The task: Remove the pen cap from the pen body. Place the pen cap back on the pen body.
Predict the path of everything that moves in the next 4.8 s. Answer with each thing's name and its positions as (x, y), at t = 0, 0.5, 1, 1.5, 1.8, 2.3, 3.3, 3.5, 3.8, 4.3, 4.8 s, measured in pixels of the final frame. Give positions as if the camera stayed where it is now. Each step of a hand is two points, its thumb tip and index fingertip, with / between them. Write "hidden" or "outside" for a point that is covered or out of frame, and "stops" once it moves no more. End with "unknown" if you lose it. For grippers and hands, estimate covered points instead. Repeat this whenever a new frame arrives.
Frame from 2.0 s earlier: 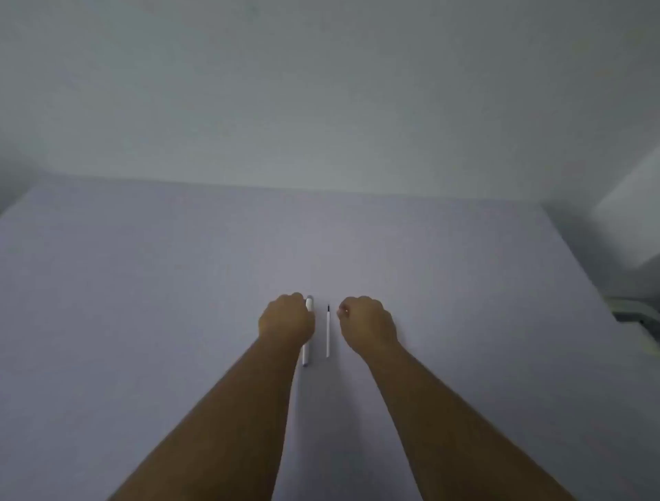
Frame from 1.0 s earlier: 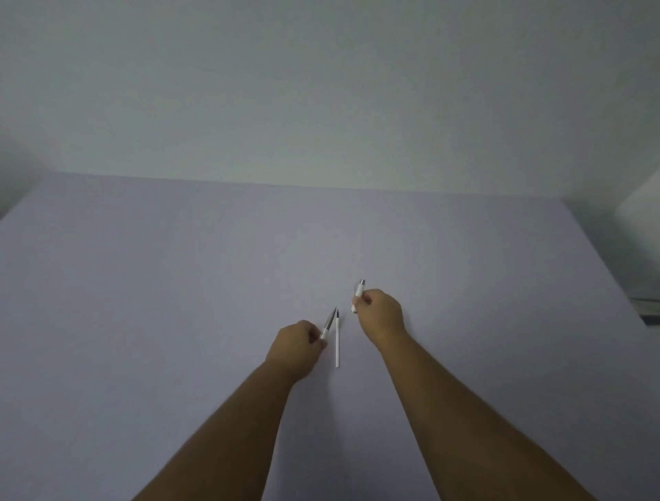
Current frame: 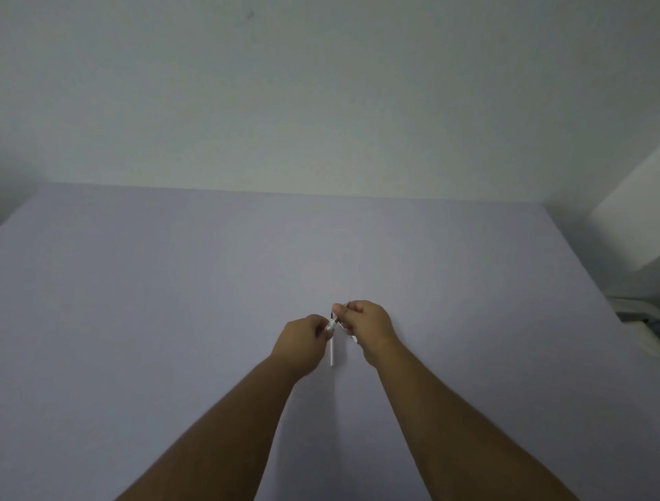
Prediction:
white pen barrel: (329, 327) (336, 326) (339, 323) (340, 323) (340, 323) (339, 319) (338, 322) (338, 321) (328, 329) (327, 341) (339, 339)
clear refill with dark ink: hidden hidden hidden hidden hidden hidden (352, 312) (357, 304) (347, 312) (346, 324) (366, 312)
silver pen grip section: (335, 318) (349, 313) (352, 309) (352, 311) (351, 310) (349, 307) (365, 291) (369, 281) (373, 328) (365, 338) (368, 349)
left hand: (326, 323)/(326, 328) (330, 323)/(333, 329) (335, 319)/(337, 323) (336, 319)/(337, 321) (336, 319)/(337, 324) (333, 316)/(335, 319) (333, 318)/(343, 311) (330, 318)/(348, 311) (324, 331)/(341, 324) (324, 344)/(339, 337) (339, 339)/(347, 332)
right hand: (335, 306)/(335, 319) (341, 309)/(341, 310) (346, 307)/(347, 312) (347, 301)/(351, 312) (348, 300)/(350, 309) (353, 299)/(349, 300) (361, 295)/(355, 284) (366, 283)/(366, 272) (376, 329)/(368, 329) (374, 337)/(369, 334) (368, 314)/(362, 317)

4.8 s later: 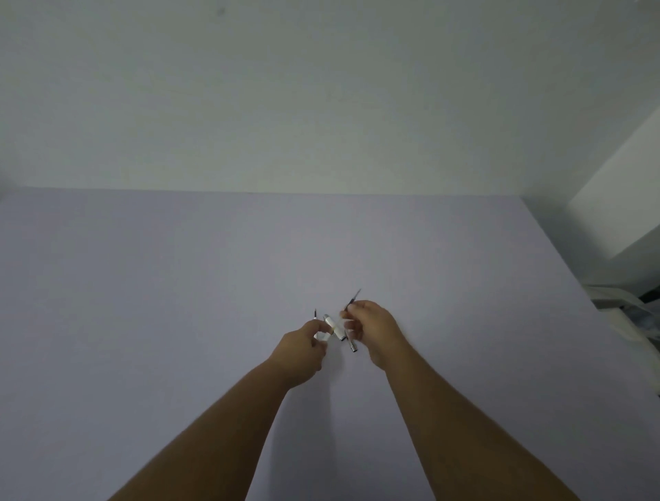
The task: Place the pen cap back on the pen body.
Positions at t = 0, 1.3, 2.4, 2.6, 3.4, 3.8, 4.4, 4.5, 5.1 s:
white pen barrel: (321, 337) (284, 341) (316, 335) (320, 333) (311, 341) (313, 339) (321, 335) stops
white ink refill: (316, 316) (308, 326) (338, 312) (339, 309) (321, 324) (325, 324) (333, 321) (334, 321) hidden
clear refill with dark ink: (345, 309) (364, 354) stops
silver pen grip section: (352, 344) (352, 344) (352, 344) (352, 344) (347, 338) (349, 296) (349, 296) (344, 302) (338, 312)
left hand: (320, 337)/(329, 329) (286, 340)/(283, 337) (318, 336)/(319, 335) (325, 332)/(326, 331) (314, 340)/(321, 325) (317, 339)/(323, 325) (324, 335)/(331, 321) (326, 334)/(331, 320) (326, 334)/(325, 330)
right hand: (350, 311)/(343, 314) (318, 339)/(317, 336) (330, 322)/(327, 324) (336, 310)/(337, 317) (355, 333)/(359, 334) (349, 295)/(343, 302) (349, 295)/(346, 300) (343, 302)/(341, 307) (324, 311)/(328, 317)

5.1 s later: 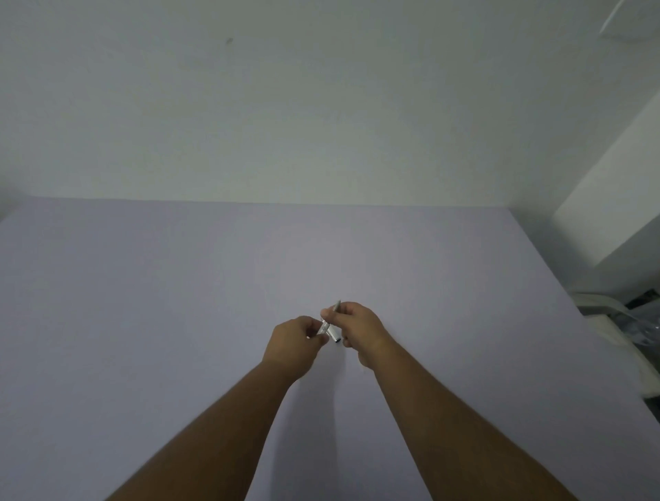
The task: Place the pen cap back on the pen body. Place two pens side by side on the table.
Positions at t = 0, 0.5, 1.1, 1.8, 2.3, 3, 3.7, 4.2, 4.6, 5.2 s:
white pen barrel: (322, 331) (326, 329) (327, 328) (326, 325) (325, 326) (322, 326) (299, 357) (307, 354) (308, 353) (303, 346)
white pen cap with clip: (334, 335) (334, 335) (334, 335) (334, 335) (334, 335) (334, 335) (324, 323) (318, 302) (320, 305) (310, 314)
clear refill with dark ink: (358, 350) (358, 350) (358, 350) (358, 350) (358, 350) (358, 350) (358, 350) (358, 350) (358, 350) (352, 328)
silver pen grip section: (334, 311) (337, 311) (336, 316) (331, 315) (335, 310) (331, 309) (304, 325) (314, 324) (315, 326) hidden
left hand: (323, 331)/(322, 329) (326, 331)/(325, 330) (327, 331)/(325, 330) (326, 330)/(325, 329) (325, 332)/(324, 330) (324, 331)/(322, 331) (306, 347)/(303, 350) (316, 345)/(311, 346) (317, 343)/(313, 345) (310, 337)/(308, 340)
right hand: (322, 310)/(325, 316) (325, 304)/(340, 319) (327, 302)/(336, 317) (325, 298)/(331, 313) (323, 302)/(332, 317) (324, 303)/(328, 313) (326, 318)/(331, 320) (315, 299)/(315, 301) (315, 303)/(316, 304) (324, 305)/(325, 312)

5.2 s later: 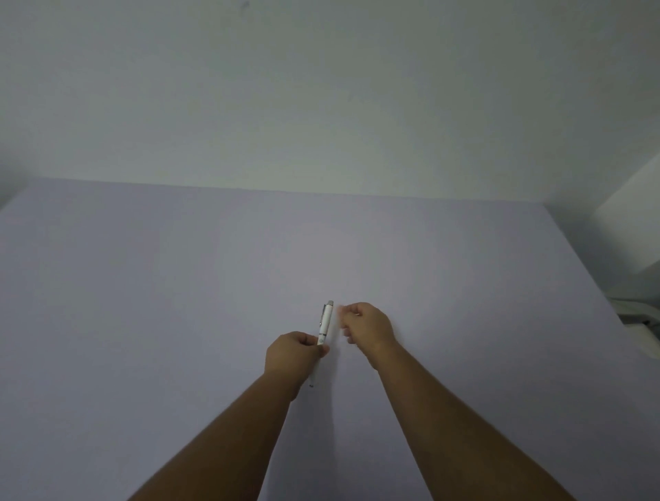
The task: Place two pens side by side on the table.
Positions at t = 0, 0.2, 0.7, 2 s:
clear refill with dark ink: (373, 337) (370, 328) (352, 341) (346, 334)
left hand: (326, 343)/(324, 346) (322, 345)/(320, 345) (324, 347)/(319, 350) (319, 344)/(311, 352)
right hand: (342, 309)/(342, 315) (373, 333)/(376, 334) (358, 341)/(355, 336) (346, 335)/(348, 337)

